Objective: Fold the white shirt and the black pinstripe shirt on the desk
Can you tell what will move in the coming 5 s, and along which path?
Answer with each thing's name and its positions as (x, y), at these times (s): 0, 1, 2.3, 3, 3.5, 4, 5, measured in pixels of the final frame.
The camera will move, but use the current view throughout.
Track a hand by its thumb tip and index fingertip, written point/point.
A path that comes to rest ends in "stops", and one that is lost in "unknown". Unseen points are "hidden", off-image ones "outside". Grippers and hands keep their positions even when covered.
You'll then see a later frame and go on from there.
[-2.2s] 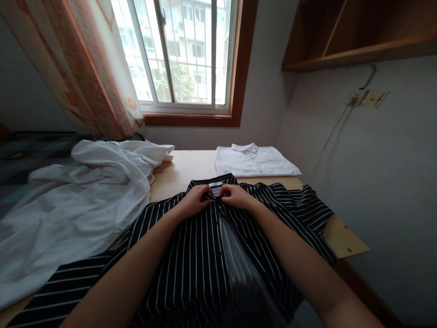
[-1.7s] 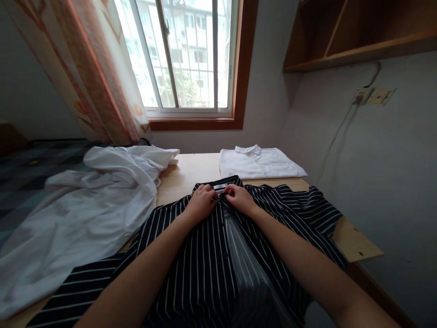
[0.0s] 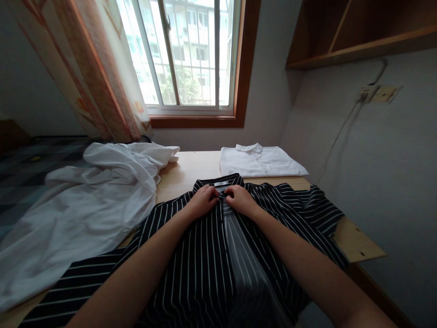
left hand: (217, 199)/(217, 198) (217, 196)/(217, 199) (216, 195)/(218, 196) (217, 196)/(219, 197) (220, 190)/(218, 197) (218, 192)/(216, 195) (218, 194)/(218, 191)

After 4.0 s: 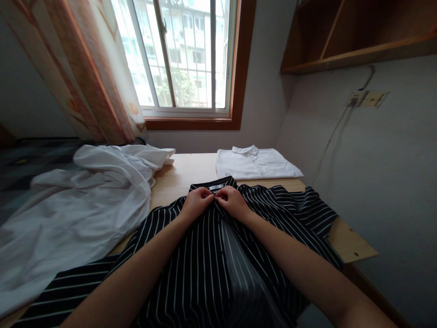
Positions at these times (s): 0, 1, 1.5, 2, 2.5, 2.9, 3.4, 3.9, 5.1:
black pinstripe shirt: (214, 255) (214, 254) (214, 255) (212, 255) (214, 255) (214, 255) (213, 255) (214, 256) (213, 241)
left hand: (214, 195)/(212, 198) (214, 197)/(214, 194) (215, 199)/(214, 192) (216, 201)/(215, 193) (214, 200)/(215, 193) (209, 203)/(210, 197) (208, 193)/(205, 197) (191, 191)/(188, 189) (180, 174)/(178, 170)
right hand: (217, 198)/(215, 199) (217, 195)/(215, 199) (216, 199)/(216, 197) (217, 197)/(216, 197) (215, 193)/(217, 198) (217, 194)/(218, 197) (219, 202)/(214, 204) (238, 183)/(234, 181) (243, 168)/(241, 167)

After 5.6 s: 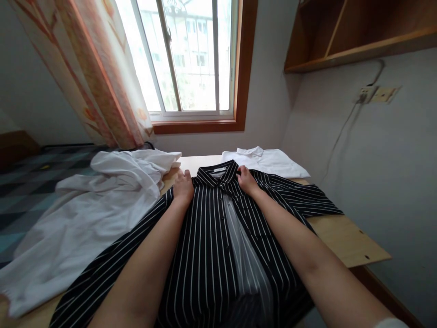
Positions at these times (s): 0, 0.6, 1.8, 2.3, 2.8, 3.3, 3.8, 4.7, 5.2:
left hand: (187, 178)/(187, 173) (216, 194)/(217, 192) (216, 191)/(217, 191) (220, 194)/(217, 195) (215, 197)/(218, 196) (216, 201)/(219, 198) (219, 201)/(221, 200) stops
right hand: (240, 175)/(237, 170) (226, 195)/(227, 194) (221, 207)/(221, 209) (228, 196)/(225, 198) (227, 199)/(223, 199) (220, 203)/(225, 198) (227, 200)/(226, 200) stops

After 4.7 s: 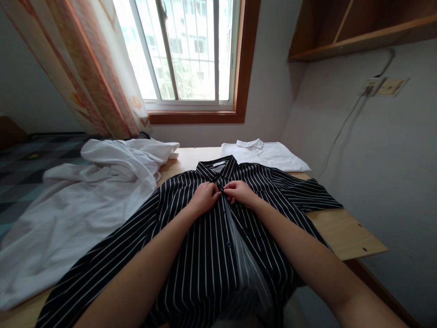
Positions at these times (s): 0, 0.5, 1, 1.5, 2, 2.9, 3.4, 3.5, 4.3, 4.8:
left hand: (219, 193)/(217, 195) (219, 191)/(218, 194) (219, 189)/(217, 194) (218, 190)/(217, 194) (219, 188)/(218, 195) (217, 192)/(217, 195) (217, 192)/(216, 194) (218, 191)/(216, 194) (217, 193)/(216, 195) (212, 183)/(217, 179)
right hand: (225, 192)/(223, 191) (223, 193)/(222, 191) (224, 194)/(222, 191) (222, 193)/(222, 191) (222, 193)/(220, 193) (224, 195)/(221, 195) (224, 195)/(221, 195) (224, 195)/(221, 195) (221, 188)/(222, 192) (229, 181)/(227, 184)

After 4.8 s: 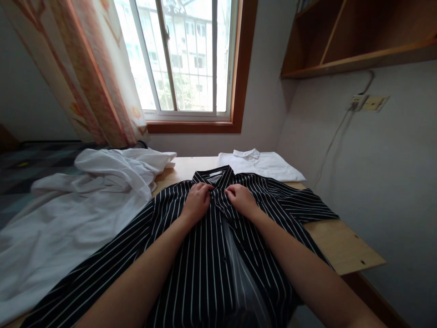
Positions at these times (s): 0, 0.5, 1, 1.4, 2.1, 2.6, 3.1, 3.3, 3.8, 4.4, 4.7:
left hand: (209, 194)/(214, 190) (219, 202)/(219, 192) (222, 206)/(219, 192) (224, 205)/(219, 191) (224, 204)/(219, 190) (224, 202)/(220, 189) (180, 184)/(177, 182) (164, 190)/(158, 195) (167, 190)/(164, 194) (158, 180)/(161, 173) (201, 191)/(200, 186)
right hand: (227, 191)/(224, 195) (225, 199)/(227, 191) (226, 198)/(229, 190) (241, 176)/(241, 172) (241, 172)/(244, 172) (228, 193)/(226, 187) (224, 198)/(223, 189) stops

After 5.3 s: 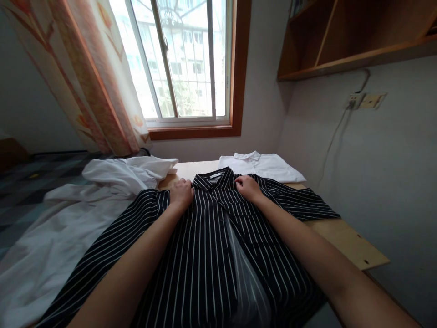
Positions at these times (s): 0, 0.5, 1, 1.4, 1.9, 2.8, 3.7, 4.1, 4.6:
black pinstripe shirt: (218, 245) (219, 241) (219, 235) (219, 239) stops
left hand: (194, 189)/(191, 186) (187, 187)/(186, 187) (189, 178)/(186, 171) (202, 189)/(201, 179) (207, 193)/(205, 186) (206, 191)/(202, 185) (209, 193)/(205, 187) stops
right hand: (238, 184)/(235, 182) (250, 175)/(249, 174) (246, 168)/(242, 164) (235, 180)/(232, 170) (226, 174)/(229, 174) (262, 171)/(261, 168) (252, 175)/(249, 174) (234, 188)/(237, 179) (232, 179)/(232, 177)

